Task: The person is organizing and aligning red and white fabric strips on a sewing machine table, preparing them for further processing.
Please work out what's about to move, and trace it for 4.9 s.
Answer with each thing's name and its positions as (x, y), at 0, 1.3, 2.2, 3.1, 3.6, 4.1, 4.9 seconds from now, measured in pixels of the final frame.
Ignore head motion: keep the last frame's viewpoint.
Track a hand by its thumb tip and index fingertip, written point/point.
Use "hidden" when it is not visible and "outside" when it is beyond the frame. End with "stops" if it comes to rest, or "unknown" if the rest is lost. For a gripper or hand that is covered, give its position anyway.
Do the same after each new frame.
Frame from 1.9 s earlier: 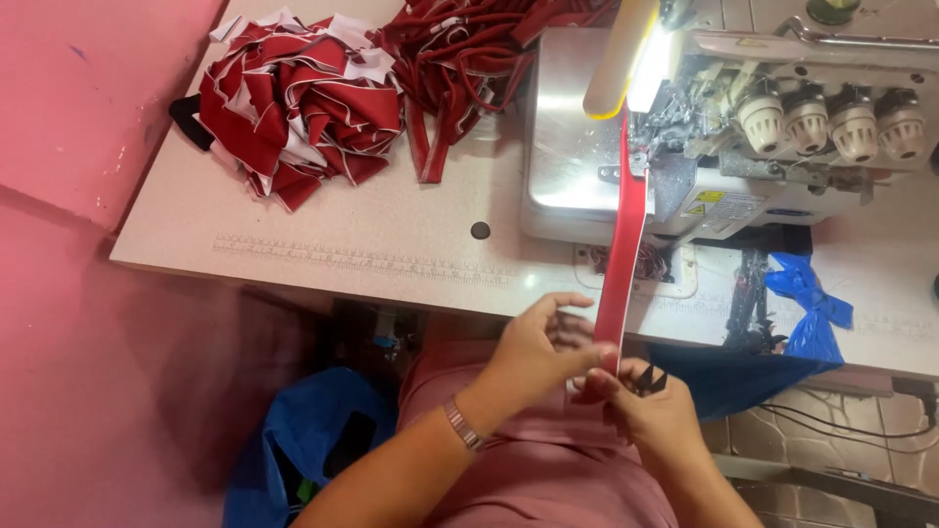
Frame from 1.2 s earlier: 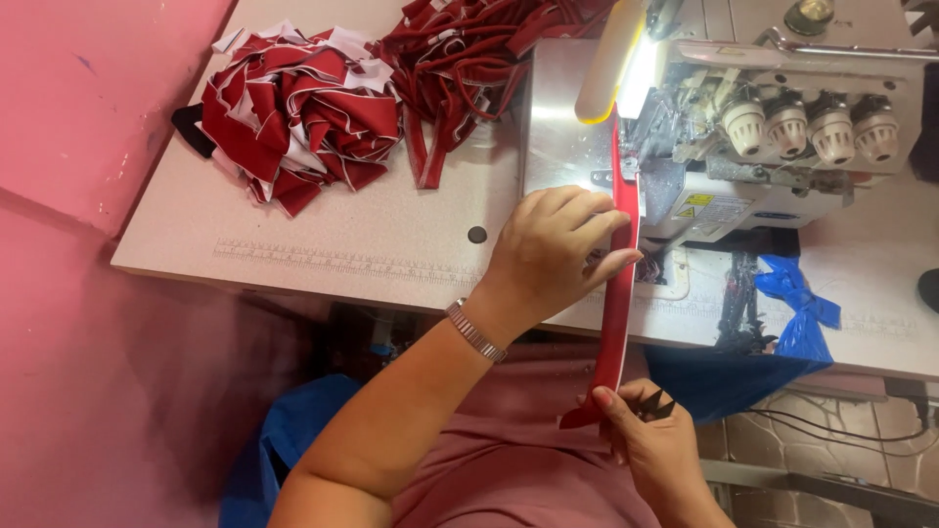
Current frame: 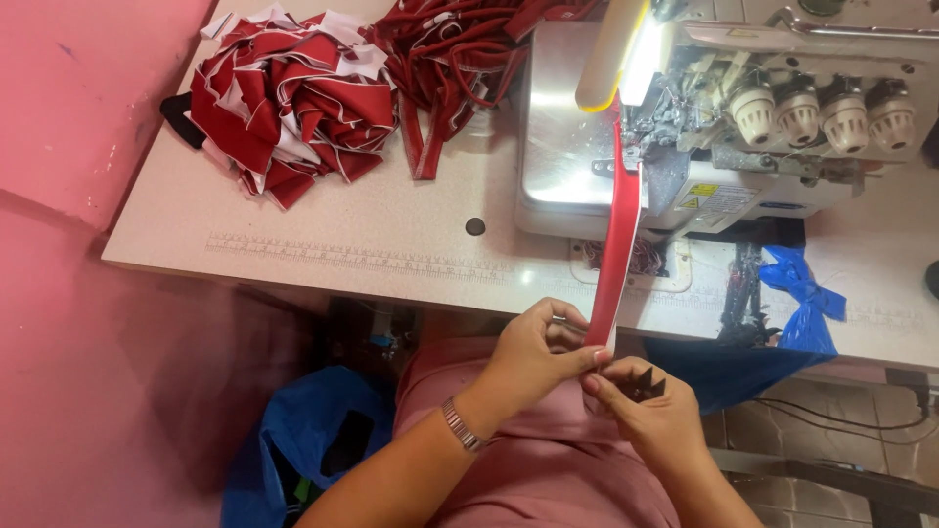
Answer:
red and white fabric strip: (621, 242) (628, 191) (623, 179) (610, 129) hidden hidden hidden
black thread snips: (647, 387) (657, 338) (670, 269) (670, 290) (912, 295) (893, 302) (896, 307)
pile of sewn red strips: (458, 51) (458, 51) (458, 51) (458, 51) (458, 51) outside outside
left hand: (606, 358)/(584, 332) (646, 236)/(611, 226) (611, 224)/(615, 211) (622, 207)/(613, 182) (539, 90)/(531, 53) (587, 6)/(566, 8) (545, 31)/outside
right hand: (590, 382)/(598, 386) (600, 321)/(599, 324) (622, 246)/(615, 256) (622, 269)/(613, 276) (874, 247)/(861, 257) (862, 253)/(845, 261) (859, 259)/(845, 264)

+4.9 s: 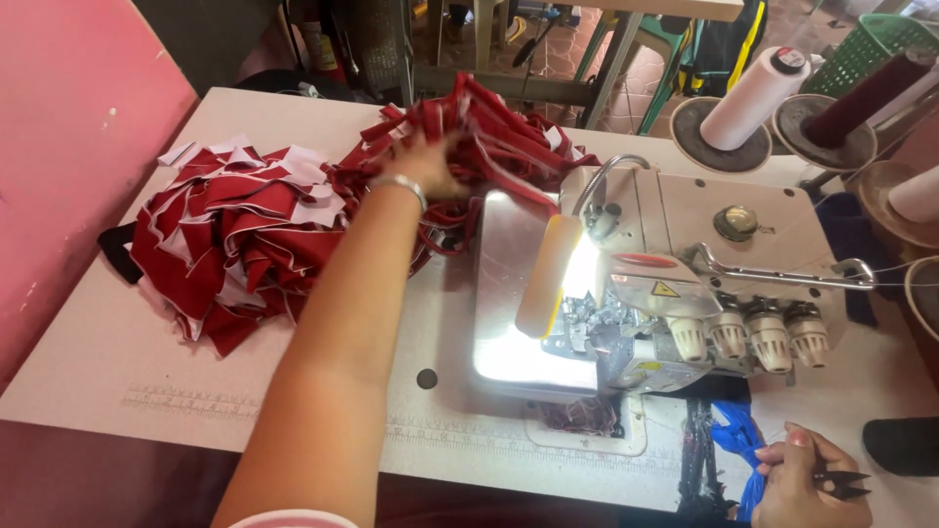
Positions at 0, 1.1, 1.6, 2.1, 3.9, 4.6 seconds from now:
red and white fabric strip: hidden hidden (244, 183) (202, 294) outside outside
black thread snips: (839, 483) (837, 483) (831, 484) (846, 500) hidden outside
pile of sewn red strips: (462, 150) (425, 193) stops
left hand: (494, 194)/(468, 128) (272, 198)/(275, 202) (242, 117)/(247, 126) (284, 131)/(290, 96) (407, 526)/(448, 433) outside
right hand: (799, 427)/(787, 428) (801, 434)/(786, 432) (795, 434)/(785, 436) (812, 444)/(798, 448) outside/(779, 522) outside

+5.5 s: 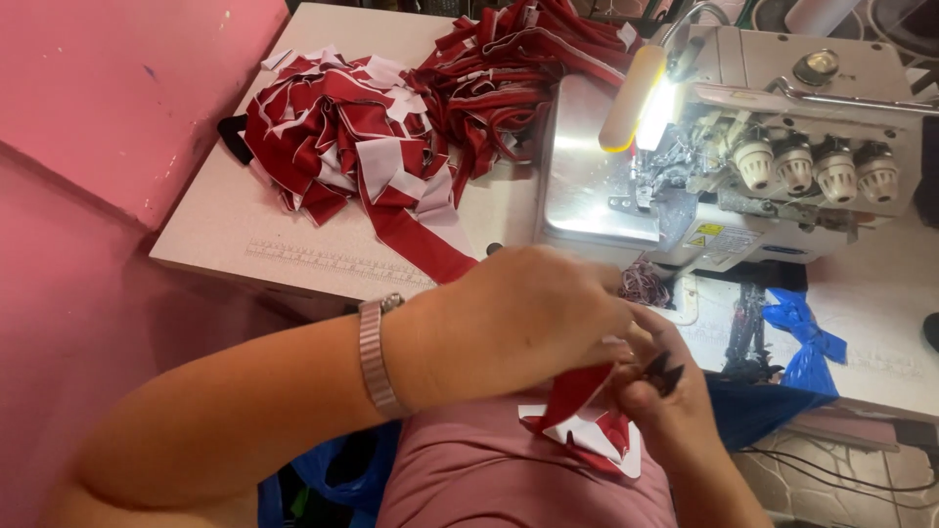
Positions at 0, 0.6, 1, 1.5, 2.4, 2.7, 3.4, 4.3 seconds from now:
red and white fabric strip: (575, 399) (561, 369) (578, 322) (608, 322) (627, 309) (628, 306) (620, 311) (630, 313)
black thread snips: (662, 375) (621, 342) (621, 347) (648, 365) (663, 349) (662, 348) (646, 420) (653, 390)
left hand: (629, 346)/(590, 338) (604, 290)/(597, 240) (562, 231)/(569, 191) (622, 210)/(619, 174) (647, 234)/(620, 208) (642, 233)/(622, 207) (618, 369)/(584, 345) (642, 251)/(635, 235)
right hand: (632, 392)/(618, 305) (554, 351)/(582, 288) (578, 333)/(563, 340) (604, 344)/(588, 348) (623, 325)/(619, 342) (620, 322)/(617, 338) (596, 409)/(610, 436) (609, 367)/(601, 394)

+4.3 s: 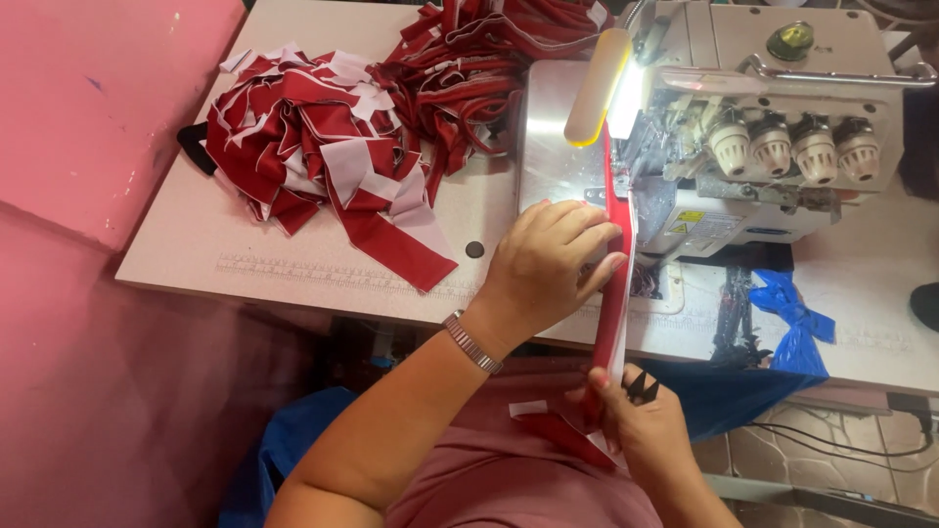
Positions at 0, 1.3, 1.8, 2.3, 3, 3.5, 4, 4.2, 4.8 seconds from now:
red and white fabric strip: (612, 315) (600, 323) (609, 318) (606, 327) (614, 252) (612, 230) (613, 272) (612, 262) (617, 245)
black thread snips: (641, 390) (611, 456) (659, 418) (640, 455) (637, 357) (639, 362) (615, 476) (653, 434) (646, 427)
left hand: (620, 252)/(611, 237) (569, 353)/(584, 337) (606, 443)/(605, 430) (625, 274)/(607, 245) (630, 276)/(604, 247) (610, 265)/(604, 245) (594, 399)/(606, 394) (593, 410)/(583, 399) (619, 271)/(609, 226)
right hand: (596, 369)/(590, 396) (574, 457)/(550, 471) (625, 405)/(585, 391) (587, 440)/(582, 453) (586, 342)/(595, 369) (585, 354)/(573, 365) (575, 492)/(565, 502) (615, 415)/(594, 443) (595, 408)/(589, 419)

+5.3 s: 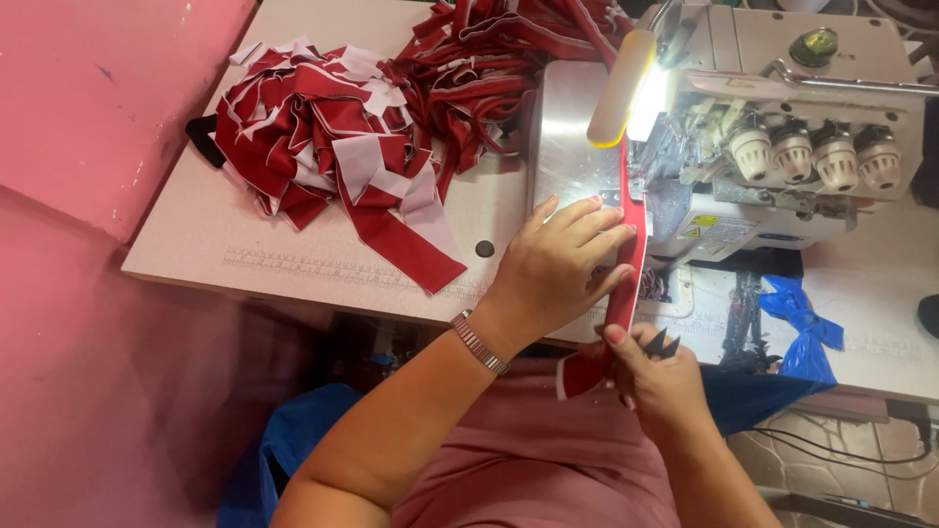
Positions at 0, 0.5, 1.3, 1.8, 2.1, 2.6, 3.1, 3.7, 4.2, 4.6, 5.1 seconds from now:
red and white fabric strip: (634, 220) (628, 216) (631, 217) (631, 211) (631, 202) (622, 154) hidden hidden hidden hidden hidden
red and white fabric strip: (395, 232) (395, 232) (395, 232) (395, 232) (395, 232) (395, 232) (422, 246) (559, 377) (595, 430) (595, 374) (635, 346)
black thread snips: (660, 346) (664, 321) (653, 353) (674, 289) (674, 279) (672, 319) (592, 392) (656, 428) (704, 417) (708, 409) (745, 395)
left hand: (625, 269)/(625, 235) (626, 265)/(628, 229) (626, 266)/(625, 236) (616, 258)/(627, 231) (615, 253)/(627, 231) (616, 244)/(624, 215) (486, 310)/(492, 304) (478, 290)/(510, 319) (587, 392)/(600, 378) (472, 327)/(520, 338) (514, 326)/(532, 303)
right hand: (611, 328)/(616, 347) (609, 303)/(601, 322) (605, 333)/(599, 350) (630, 269)/(617, 284) (633, 257)/(620, 261) (626, 291)/(614, 291) (585, 326)/(539, 349) (601, 458)/(598, 452) (646, 446)/(655, 346) (651, 426)/(652, 395) (681, 377)/(673, 380)

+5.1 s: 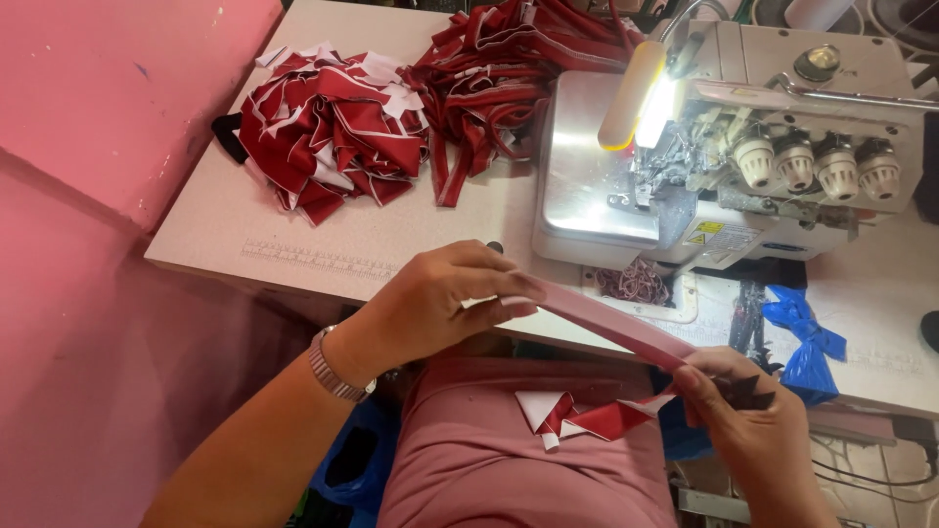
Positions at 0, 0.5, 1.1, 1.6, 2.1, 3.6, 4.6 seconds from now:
red and white fabric strip: (638, 340) (622, 333) (629, 329) (631, 324) (627, 318) (631, 331) (626, 323)
black thread snips: (745, 393) (741, 395) (660, 400) (664, 381) (663, 374) (654, 437) (655, 448)
left hand: (522, 313)/(541, 291) (523, 267)/(519, 254) (653, 222)/(661, 199) (645, 238)/(625, 221) (646, 243)/(627, 228) (658, 263)/(633, 243) (610, 302)/(614, 270)
right hand: (682, 374)/(675, 378) (663, 378)/(665, 367) (610, 379)/(601, 387) (619, 355)/(607, 366) (613, 356)/(609, 350) (607, 416)/(603, 439) (611, 431)/(605, 454)

